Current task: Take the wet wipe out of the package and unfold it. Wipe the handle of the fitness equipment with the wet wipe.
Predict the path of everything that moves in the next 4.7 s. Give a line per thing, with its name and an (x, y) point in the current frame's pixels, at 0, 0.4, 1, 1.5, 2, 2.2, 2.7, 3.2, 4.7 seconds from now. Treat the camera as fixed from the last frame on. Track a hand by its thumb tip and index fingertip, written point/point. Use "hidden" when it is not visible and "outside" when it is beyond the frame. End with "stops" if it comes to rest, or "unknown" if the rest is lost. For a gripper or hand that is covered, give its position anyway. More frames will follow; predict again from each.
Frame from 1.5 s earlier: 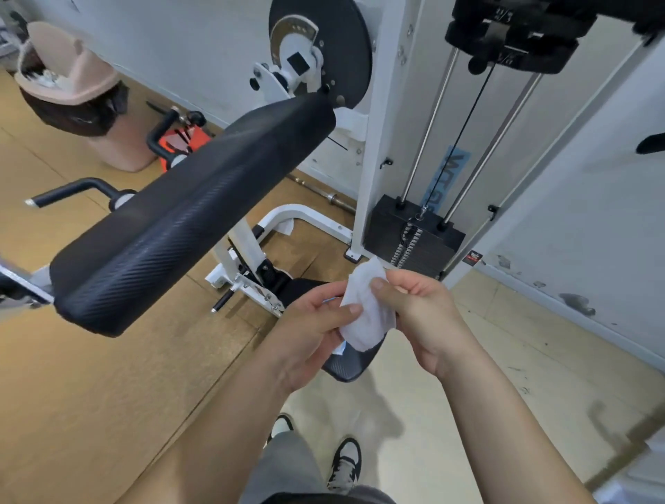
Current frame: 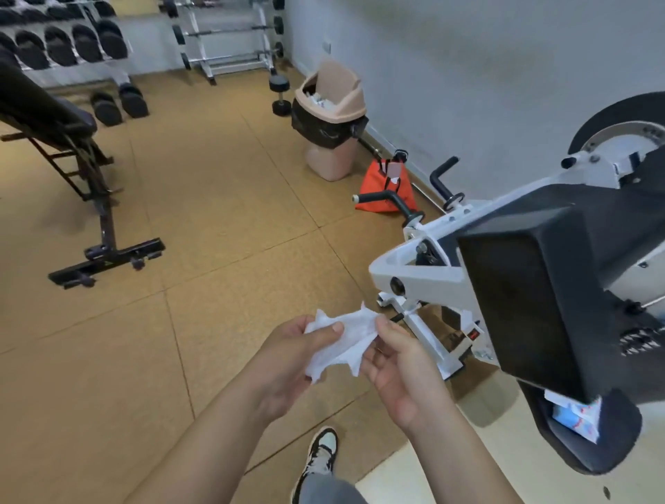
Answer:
white wet wipe: (342, 341) (316, 221) (368, 139) (403, 149) (417, 151) (431, 154) (415, 197) (412, 207) (394, 216)
left hand: (339, 323)/(336, 332) (298, 209)/(287, 213) (339, 129)/(354, 162) (403, 132)/(414, 151) (423, 145)/(423, 152) (432, 156)/(427, 163) (415, 199)/(407, 200) (388, 220)/(413, 209) (398, 221)/(397, 219)
right hand: (377, 323)/(359, 320) (362, 210)/(349, 208) (392, 134)/(383, 135) (430, 148)/(418, 149) (445, 209)/(451, 223) (443, 216)/(451, 234) (438, 222)/(443, 240) stops

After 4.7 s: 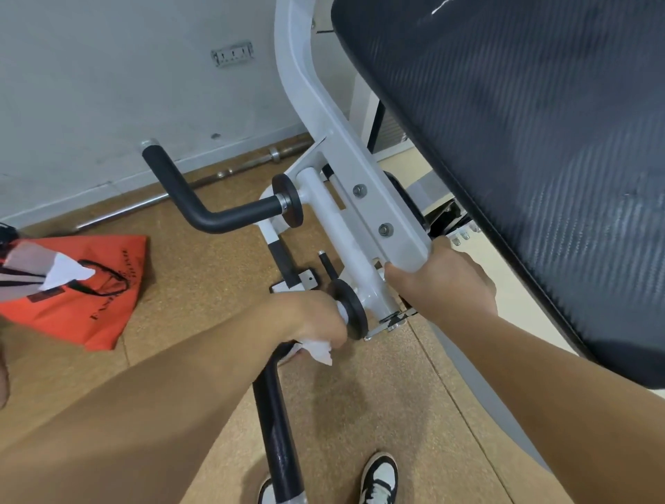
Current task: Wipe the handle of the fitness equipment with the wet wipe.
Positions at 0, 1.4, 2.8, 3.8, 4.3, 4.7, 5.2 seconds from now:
white wet wipe: (315, 350) (339, 312) (311, 328) (316, 335) (312, 322) (303, 327) (291, 373)
left hand: (332, 341)/(325, 342) (316, 327)/(319, 324) (354, 342)/(332, 339) (337, 361)/(319, 366) (298, 346)/(293, 342) (284, 375)/(281, 339) (290, 419)/(257, 364)

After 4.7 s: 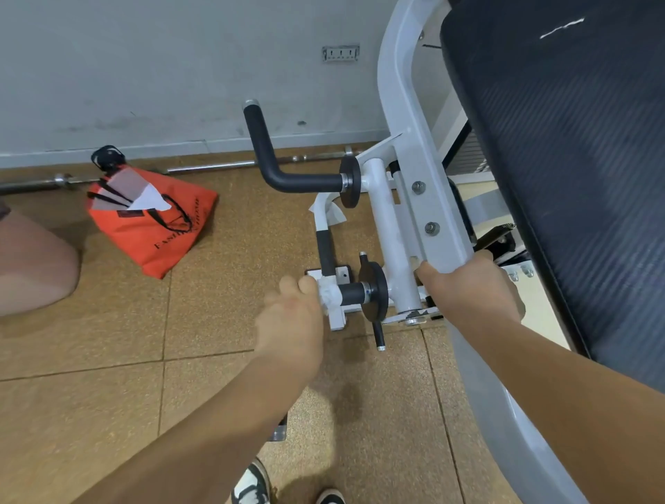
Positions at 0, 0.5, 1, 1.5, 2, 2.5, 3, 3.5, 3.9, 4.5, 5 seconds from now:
white wet wipe: (328, 292) (306, 327) (305, 365) (310, 386) (283, 334) (287, 368) (297, 410) (292, 375) (295, 417) (295, 380) (300, 370)
left hand: (299, 328)/(306, 296) (292, 365)/(280, 308) (282, 397)/(270, 349) (346, 423)/(274, 327) (315, 344)/(282, 350) (295, 370)/(290, 372) (313, 377)/(311, 376) (316, 358)/(322, 341) (293, 389)/(291, 367) (294, 342)/(294, 324) (301, 343)/(303, 323)

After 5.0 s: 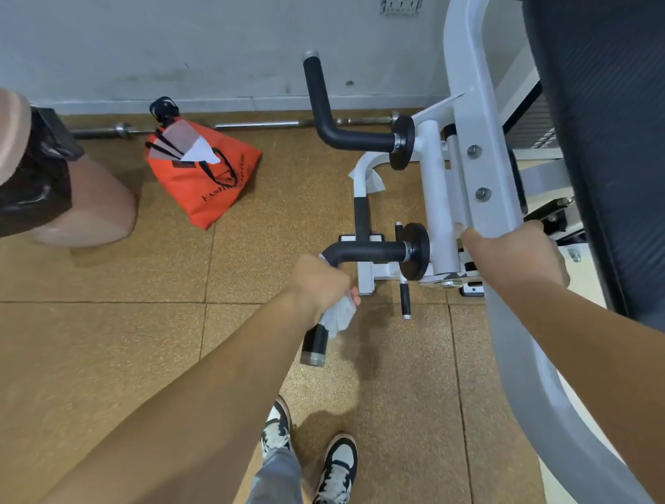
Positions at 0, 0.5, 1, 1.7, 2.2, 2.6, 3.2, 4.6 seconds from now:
white wet wipe: (339, 314) (326, 350) (333, 291) (338, 299) (336, 273) (344, 259) (373, 263) hidden
left hand: (342, 290)/(345, 273) (326, 313)/(327, 290) (358, 262)/(383, 232) (374, 264)/(334, 233) (335, 267)/(321, 272) (337, 276)/(327, 264) (358, 272)/(351, 217) (389, 274)/(390, 247)

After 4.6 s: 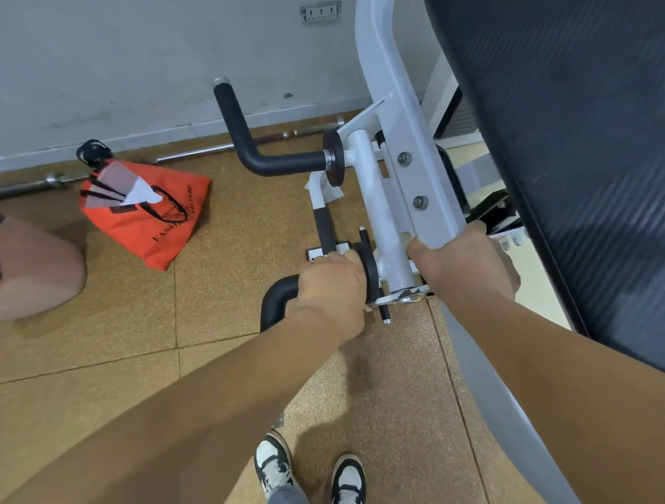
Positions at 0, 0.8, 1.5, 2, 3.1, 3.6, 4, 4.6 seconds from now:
white wet wipe: hidden (335, 277) (279, 372) (349, 411) (282, 151) (261, 69) (308, 175) (309, 194)
left hand: (343, 300)/(340, 271) (330, 293)/(319, 298) (287, 372)/(292, 379) (348, 380)/(351, 371) (283, 128)/(291, 129) (261, 72)/(274, 55) (304, 199)/(314, 148) (329, 186)/(322, 199)
right hand: (415, 235)/(461, 242) (419, 237)/(459, 244) (414, 239)/(458, 239) (413, 240)/(458, 245) (404, 222)/(476, 213) (372, 125)/(424, 121) (373, 133)/(415, 137) (375, 135)/(414, 133)

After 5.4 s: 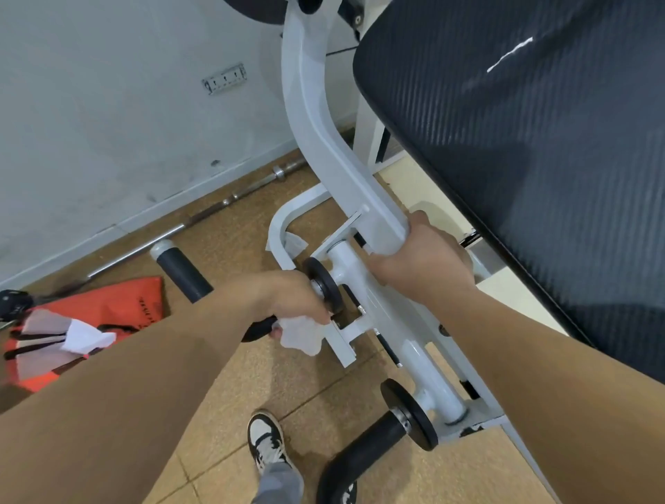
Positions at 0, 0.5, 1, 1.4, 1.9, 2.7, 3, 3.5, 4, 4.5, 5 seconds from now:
white wet wipe: (302, 334) (304, 329) (305, 330) (321, 297) (303, 304) (340, 356) (320, 294) (319, 296) (320, 297) (294, 307) (295, 312)
left hand: (325, 319)/(311, 323) (331, 326)/(314, 334) (324, 323)/(314, 326) (299, 298)/(303, 293) (304, 283)/(293, 286) (335, 310)/(298, 287) (326, 315)/(306, 308) (290, 304)/(297, 296) (285, 305)/(295, 295) (267, 324)/(270, 313) (257, 328)/(275, 309)

